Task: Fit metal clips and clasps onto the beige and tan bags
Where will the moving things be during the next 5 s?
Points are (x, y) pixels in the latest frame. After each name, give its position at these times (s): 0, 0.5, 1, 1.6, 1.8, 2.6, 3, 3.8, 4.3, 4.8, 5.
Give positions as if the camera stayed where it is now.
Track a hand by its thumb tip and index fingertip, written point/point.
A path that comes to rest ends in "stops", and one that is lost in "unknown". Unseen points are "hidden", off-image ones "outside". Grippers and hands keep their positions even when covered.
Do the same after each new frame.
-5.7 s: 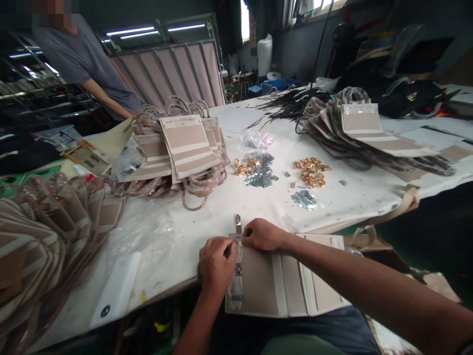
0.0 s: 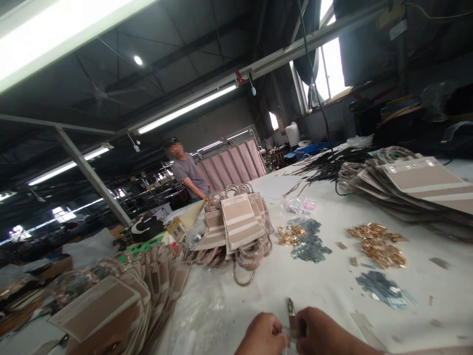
beige and tan bag panel with handles: (293, 348) (293, 345) (293, 345) outside outside outside outside outside outside outside outside
flat metal hand tool: hidden hidden hidden hidden (321, 322) (282, 303) (282, 307) (264, 304) (280, 304) (277, 308) (276, 304)
left hand: (285, 346)/(280, 339) (286, 343)/(280, 340) (284, 345)/(280, 342) (291, 330)/(287, 337) stops
right hand: (313, 349)/(303, 340) (313, 347)/(303, 338) (314, 346)/(302, 336) (300, 328)/(303, 326) (286, 289)/(300, 302) (262, 295)/(280, 317) (266, 294)/(282, 319) (250, 305)/(266, 318) (263, 301)/(280, 324) (261, 300)/(278, 321) (262, 298)/(278, 319)

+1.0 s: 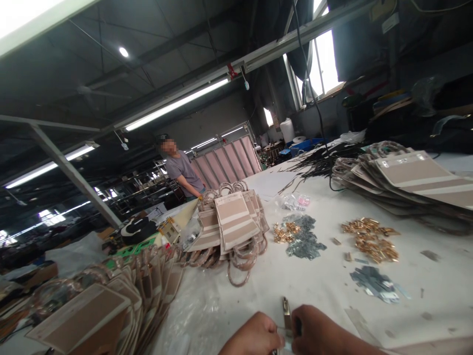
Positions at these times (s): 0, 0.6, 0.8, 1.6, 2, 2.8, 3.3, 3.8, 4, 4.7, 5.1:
beige and tan bag panel with handles: (287, 348) outside outside outside outside outside outside outside outside (290, 353) outside
flat metal hand tool: hidden hidden (316, 326) (276, 308) (276, 311) (258, 308) (274, 308) (271, 312) (270, 308) (301, 327) (347, 325)
left hand: (279, 348)/(275, 345) (285, 331)/(282, 339) (285, 331)/(283, 341) (286, 331)/(281, 338) (288, 332)/(282, 345) unknown
right hand: (309, 349)/(297, 338) (295, 330)/(298, 328) (280, 292)/(294, 304) (255, 300)/(274, 322) (259, 298)/(276, 324) (243, 310)/(259, 323) (256, 306)/(274, 329) (255, 305)/(272, 325) (256, 302)/(272, 323) (281, 345)/(298, 344) (324, 335)/(336, 342)

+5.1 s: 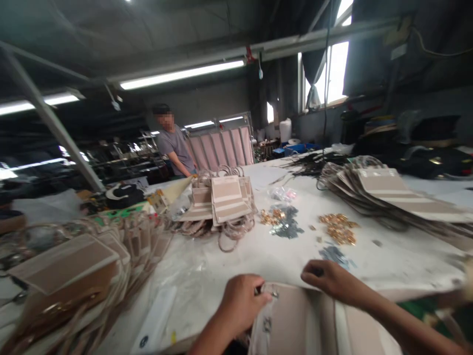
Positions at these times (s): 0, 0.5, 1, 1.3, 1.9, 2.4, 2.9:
beige and tan bag panel with handles: (314, 325) (342, 348) outside (319, 354) (276, 278) (277, 298) (250, 345)
flat metal hand tool: (316, 271) (326, 286) (345, 314) (345, 303) (344, 287) (370, 320) hidden
left hand: (269, 303)/(263, 304) (263, 304)/(286, 311) (245, 330)/(267, 326) (231, 298)/(242, 292) (243, 262)/(225, 239) (234, 284)/(210, 247) (218, 325)/(217, 279)
right hand: (300, 276)/(306, 283) (350, 327)/(333, 324) (325, 335)/(296, 295) (292, 277)/(285, 273) (305, 241)/(311, 251) (320, 257)/(320, 263) (282, 337)/(278, 273)

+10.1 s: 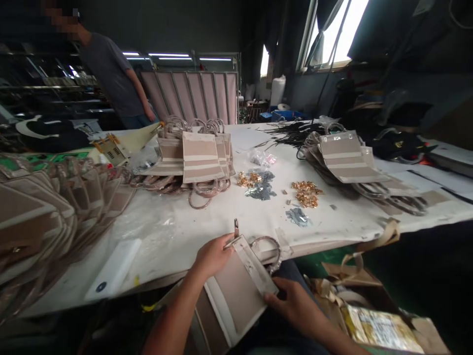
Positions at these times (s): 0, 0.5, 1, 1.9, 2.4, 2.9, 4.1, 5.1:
beige and tan bag panel with handles: (222, 301) (214, 302) (212, 295) (217, 292) (221, 279) (217, 279) (206, 304) (210, 304)
small silver backing plate: hidden hidden hidden hidden hidden (303, 218) (264, 226) hidden
left hand: (232, 249)/(236, 234) (230, 248)/(228, 239) (233, 257)/(234, 243) (238, 257)/(239, 242) (238, 258)/(238, 242) (238, 257)/(237, 240) (233, 262)/(232, 245) (227, 260)/(230, 246)
right hand: (266, 297)/(267, 300) (248, 253)/(243, 248) (245, 248)/(240, 241) (249, 248)/(243, 238) (284, 227)/(282, 223) (305, 220)/(303, 221) (266, 228)/(264, 229) (237, 247)/(233, 247)

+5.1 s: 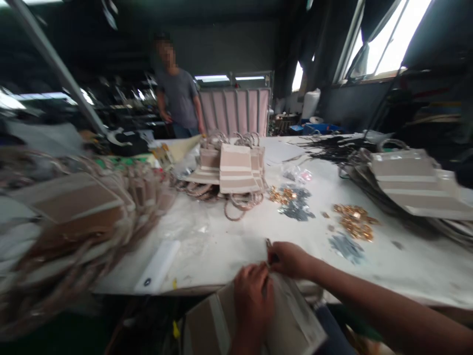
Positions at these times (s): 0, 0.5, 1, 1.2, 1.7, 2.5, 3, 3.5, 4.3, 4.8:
beige and tan bag panel with handles: (248, 325) (239, 315) (232, 308) (248, 328) (252, 320) (252, 331) (257, 337) (254, 329) (257, 326) (254, 323)
flat metal hand tool: hidden hidden hidden hidden (298, 247) (284, 243) (265, 254) (287, 241) (292, 240) (276, 250)

